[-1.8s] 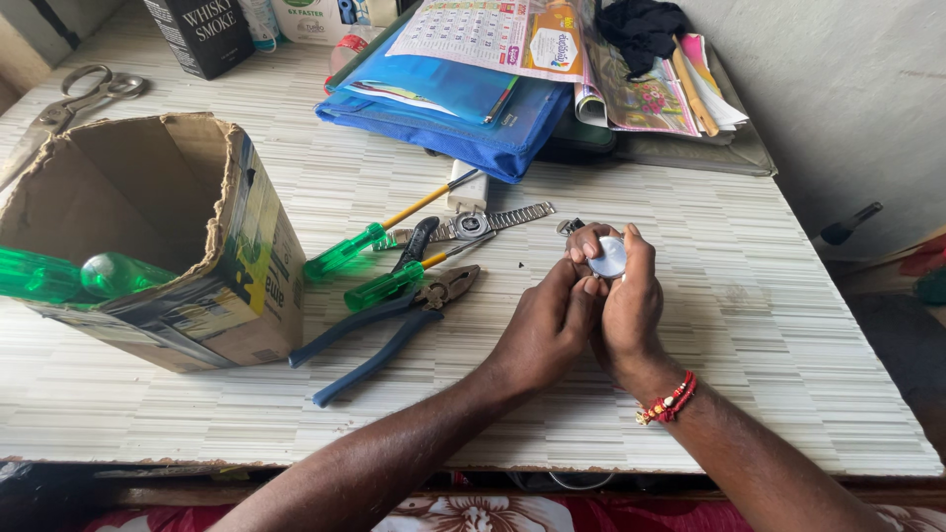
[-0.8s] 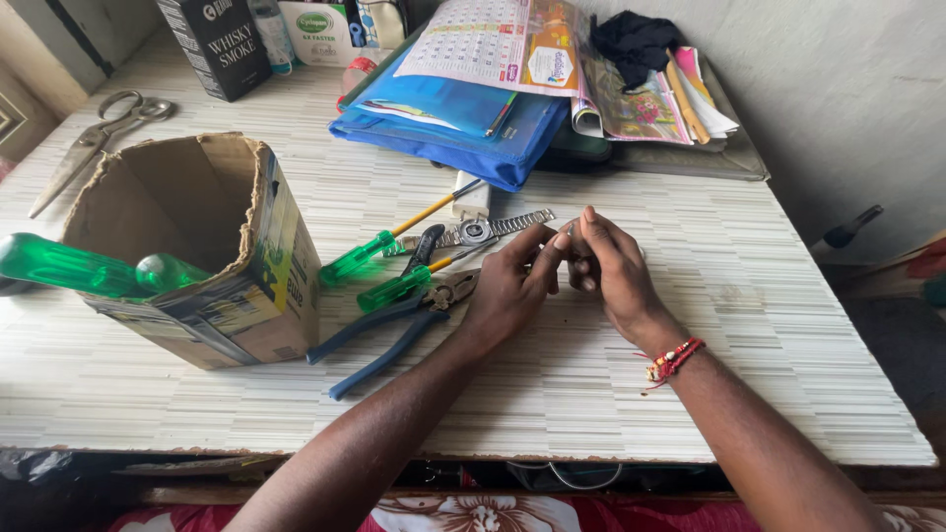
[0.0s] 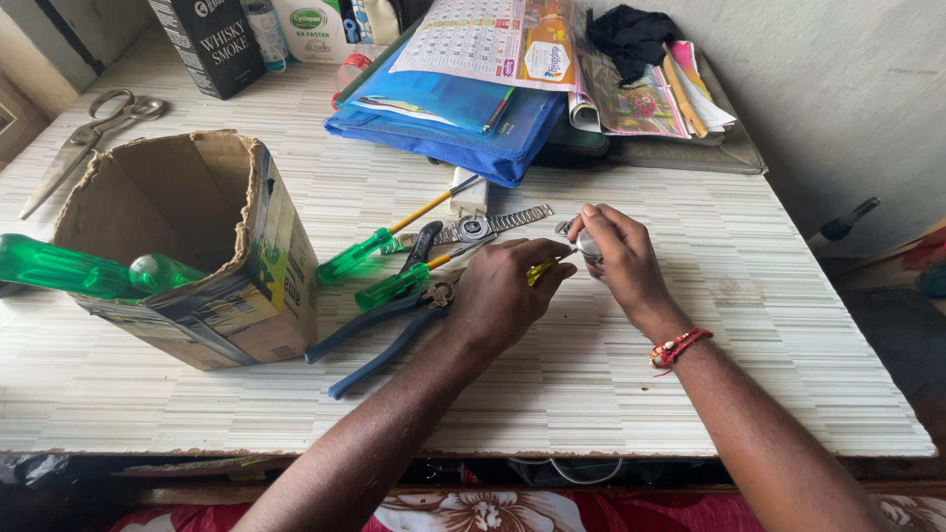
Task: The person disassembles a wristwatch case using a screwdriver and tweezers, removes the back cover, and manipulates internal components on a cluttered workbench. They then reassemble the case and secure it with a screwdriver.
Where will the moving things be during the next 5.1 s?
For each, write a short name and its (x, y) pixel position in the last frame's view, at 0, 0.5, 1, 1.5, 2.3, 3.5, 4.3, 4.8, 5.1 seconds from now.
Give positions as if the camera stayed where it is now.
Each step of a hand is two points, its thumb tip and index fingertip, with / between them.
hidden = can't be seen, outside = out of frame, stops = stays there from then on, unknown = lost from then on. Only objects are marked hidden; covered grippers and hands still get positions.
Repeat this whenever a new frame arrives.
round silver watch case: (588, 245) (583, 257) (594, 269) (580, 273) (580, 272) (577, 279) stops
small yellow screwdriver: (542, 269) (540, 260) (539, 266) (541, 278) (543, 285) (540, 284) (533, 284) (539, 289) (547, 287)
left hand: (569, 273)/(566, 253) (544, 269)/(537, 260) (542, 275)/(534, 261) (548, 289)/(552, 269) (556, 291)/(554, 278) (550, 290)/(551, 280) (546, 291)/(548, 279) stops
right hand: (587, 211)/(573, 238) (565, 251)/(566, 246) (597, 295)/(579, 248) (577, 302)/(569, 261) (584, 296)/(569, 262) (589, 290)/(570, 267) (578, 300)/(563, 269) stops

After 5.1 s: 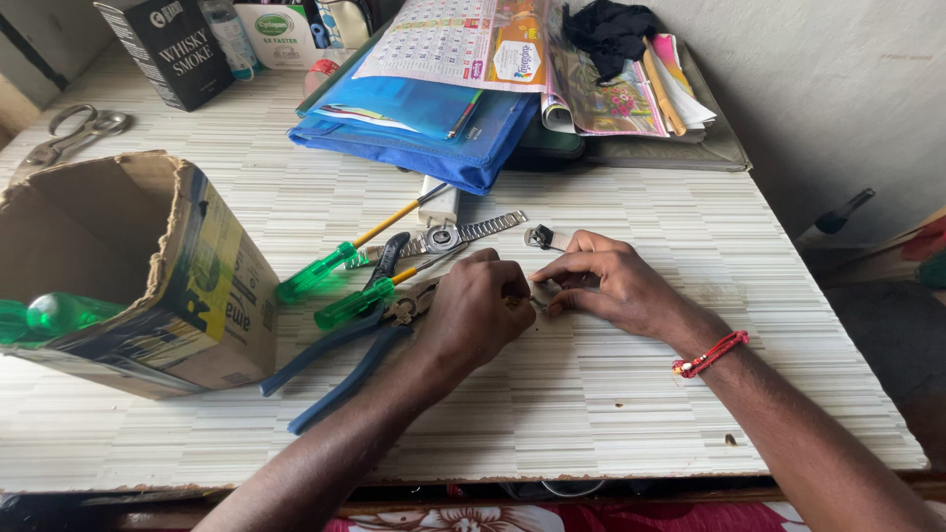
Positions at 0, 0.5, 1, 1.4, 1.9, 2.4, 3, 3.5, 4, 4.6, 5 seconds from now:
round silver watch case: (547, 293) (547, 295) (548, 295) (549, 295) (555, 299) (555, 299) (555, 299) (555, 299) (555, 299) (562, 280) (562, 259)
small yellow screwdriver: (520, 300) (517, 299) (513, 299) (510, 288) (509, 285) (497, 281) (510, 276) (497, 270) (490, 251) (483, 247) (479, 234)
left hand: (525, 307)/(518, 297) (526, 311)/(520, 303) (525, 310)/(519, 294) (517, 257)/(520, 241) (510, 249)/(511, 231) (477, 195)/(474, 173) (451, 113)/(441, 90) (528, 266)/(496, 232) (495, 262)/(493, 246) (507, 261)/(492, 236) (509, 251)/(499, 236)
right hand: (556, 306)/(537, 281) (556, 306)/(539, 281) (555, 311)/(541, 284) (549, 323)/(545, 283) (536, 260)/(529, 253) (519, 300)/(520, 284) (524, 293)/(533, 280) (529, 288)/(534, 273) (574, 252)/(560, 224) (546, 300)/(552, 272) (549, 274)/(552, 254)

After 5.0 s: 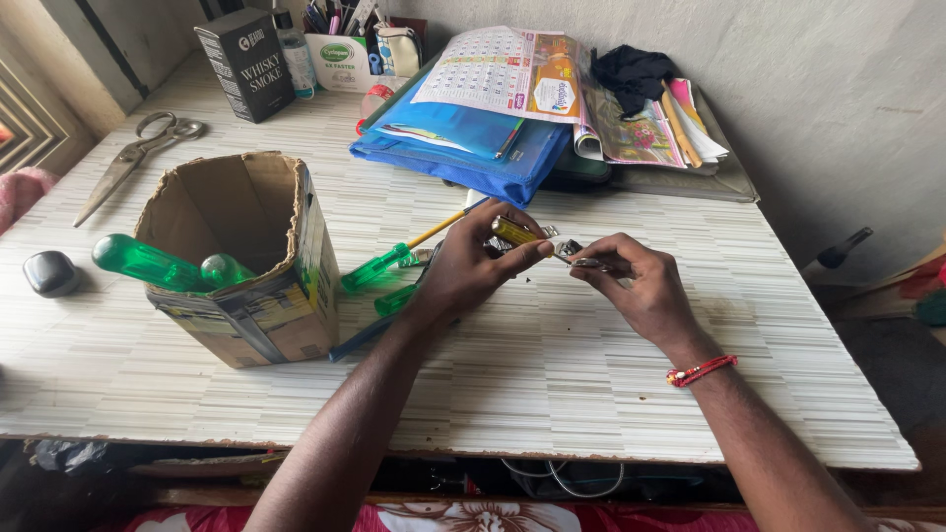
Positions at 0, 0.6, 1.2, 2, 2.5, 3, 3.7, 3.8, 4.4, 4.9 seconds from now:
round silver watch case: (588, 263) (594, 261) (590, 260) (562, 262) (558, 258) (561, 269) (564, 274) (563, 271) (564, 275) (565, 280)
small yellow screwdriver: (520, 235) (539, 247) (536, 248) (520, 256) (518, 256) (523, 262) stops
left hand: (547, 249)/(536, 238) (549, 259)/(548, 241) (548, 257)/(545, 236) (561, 270)/(550, 265) (561, 281)/(561, 235) (562, 289)/(562, 248) (566, 294)/(563, 252) (566, 293)/(563, 251) (565, 296)/(564, 255) (565, 301)/(566, 261)
right hand: (576, 275)/(579, 258) (577, 271)/(577, 252) (576, 269)/(575, 245) (583, 272)/(589, 228) (582, 267)/(570, 263) (587, 272)/(573, 273) (593, 275)/(576, 278) (594, 272)/(577, 275) (591, 276)/(578, 275) (585, 279)/(577, 283)

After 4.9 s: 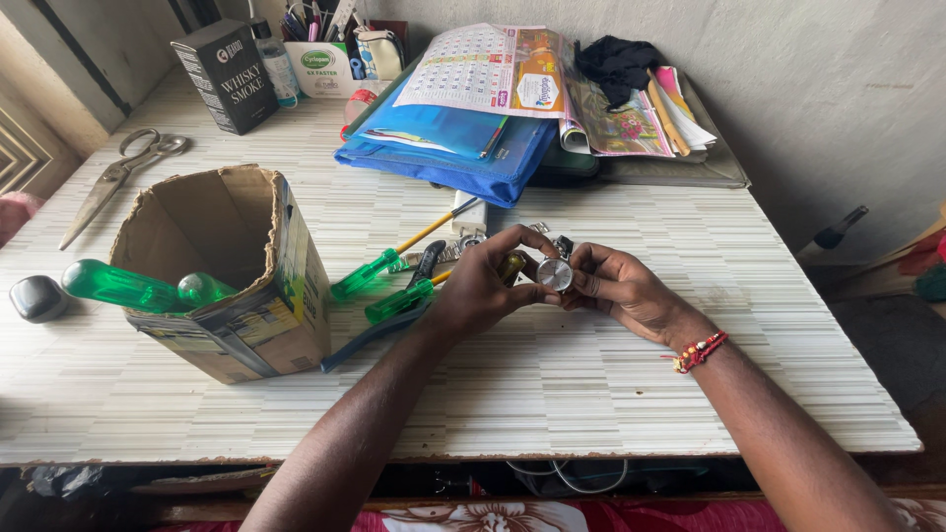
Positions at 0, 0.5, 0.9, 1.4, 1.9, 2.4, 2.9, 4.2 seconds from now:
right hand: (575, 275)/(568, 279) (584, 268)/(568, 268) (580, 271)/(567, 274) (584, 269)/(562, 272) (578, 272)/(575, 259) (583, 273)/(596, 264) (573, 270)/(569, 269) (578, 277)/(566, 277)

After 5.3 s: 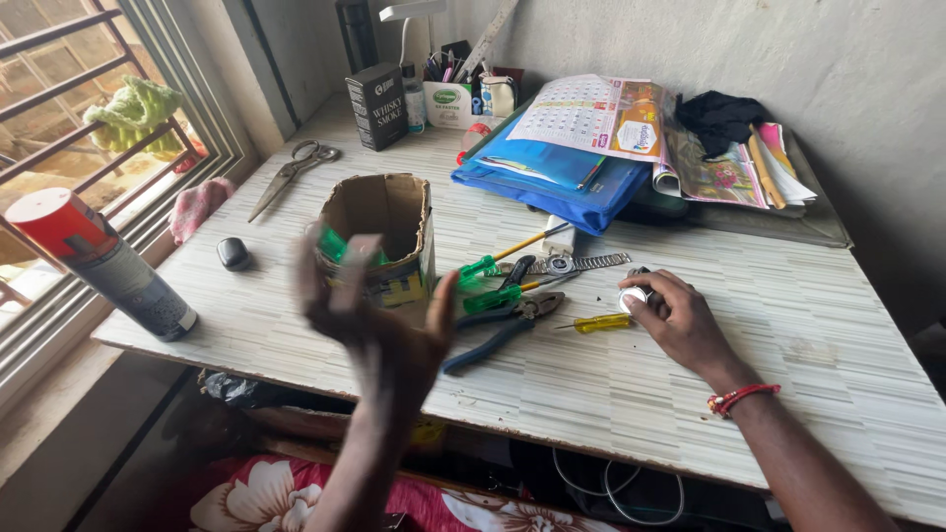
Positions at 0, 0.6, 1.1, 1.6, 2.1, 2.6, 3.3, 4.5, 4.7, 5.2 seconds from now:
open cardboard box: (380, 241) (377, 319) (375, 353) (389, 330) (374, 345) (378, 343) (371, 343) (416, 324) (447, 306) (453, 271)
large green-handled screwdriver: (331, 244) (333, 390) (350, 445) (386, 441) (405, 356) (378, 328) (308, 365) (403, 428) (428, 382) (434, 328)
left hand: (467, 278)/(389, 248) (437, 342)/(301, 347) (424, 368)/(294, 402) (427, 377)/(293, 385) (442, 370)/(286, 393) (432, 372)/(295, 385) (423, 362)/(269, 388) (412, 367)/(343, 364) (424, 363)/(389, 302) (422, 336)/(428, 257)
right hand: (628, 300)/(625, 285) (623, 312)/(621, 283) (456, 401)/(409, 376) (350, 470)/(387, 398) (363, 370)/(362, 336) (350, 358)/(344, 322) (272, 382)/(275, 353) (456, 360)/(422, 334) (483, 347)/(451, 319) (460, 287)/(446, 248)

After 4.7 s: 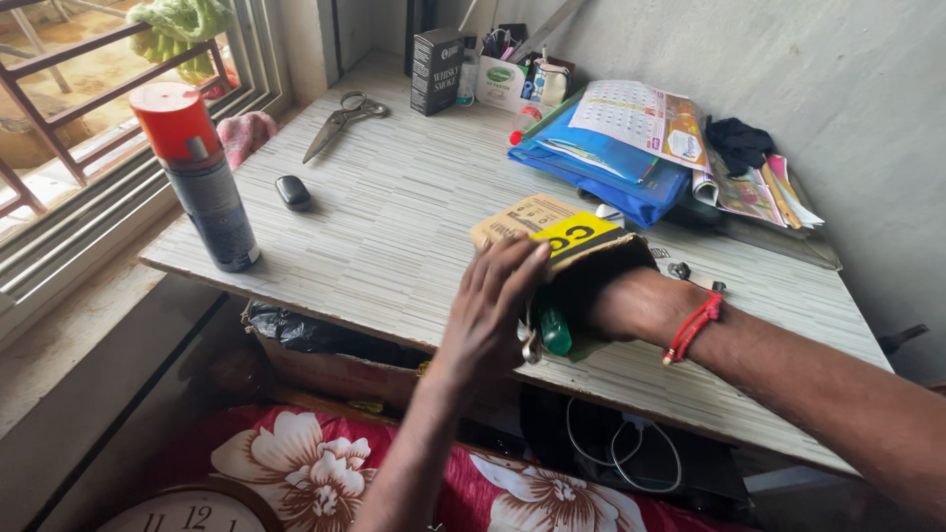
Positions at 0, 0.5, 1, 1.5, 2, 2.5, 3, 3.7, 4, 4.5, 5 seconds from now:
round silver watch case: (678, 288) (678, 288) (678, 288) (678, 288) (678, 288) (678, 288) (678, 288) (678, 288) (678, 288) (721, 261) (717, 286)
open cardboard box: (559, 266) (555, 237) (556, 239) (554, 239) (531, 203) (506, 191) (481, 173) stops
long yellow screwdriver: hidden hidden hidden hidden (550, 227) (636, 181) (665, 221) (661, 234) (658, 185) (682, 230) (677, 262)
large green-handled screwdriver: (554, 331) (550, 285) (541, 263) (527, 248) (506, 217) (487, 223) (471, 148) stops
left hand: (529, 317)/(542, 249) (521, 293)/(569, 214) (524, 291)/(557, 198) (535, 284)/(550, 183) (509, 264)/(510, 147) (503, 251)/(458, 146) (517, 222)/(429, 174) (682, 227)/(695, 212) (653, 201)/(663, 184) (685, 241)/(681, 230) (692, 270)/(692, 260)
right hand: (573, 312)/(539, 282) (527, 257)/(518, 219) (537, 264)/(535, 230) (531, 269)/(538, 247) (585, 226)/(574, 212) (689, 181)/(668, 160) (714, 222)/(702, 194) (678, 282)/(671, 251) (722, 286)/(713, 262) (728, 276)/(722, 244) (716, 288)/(729, 279)

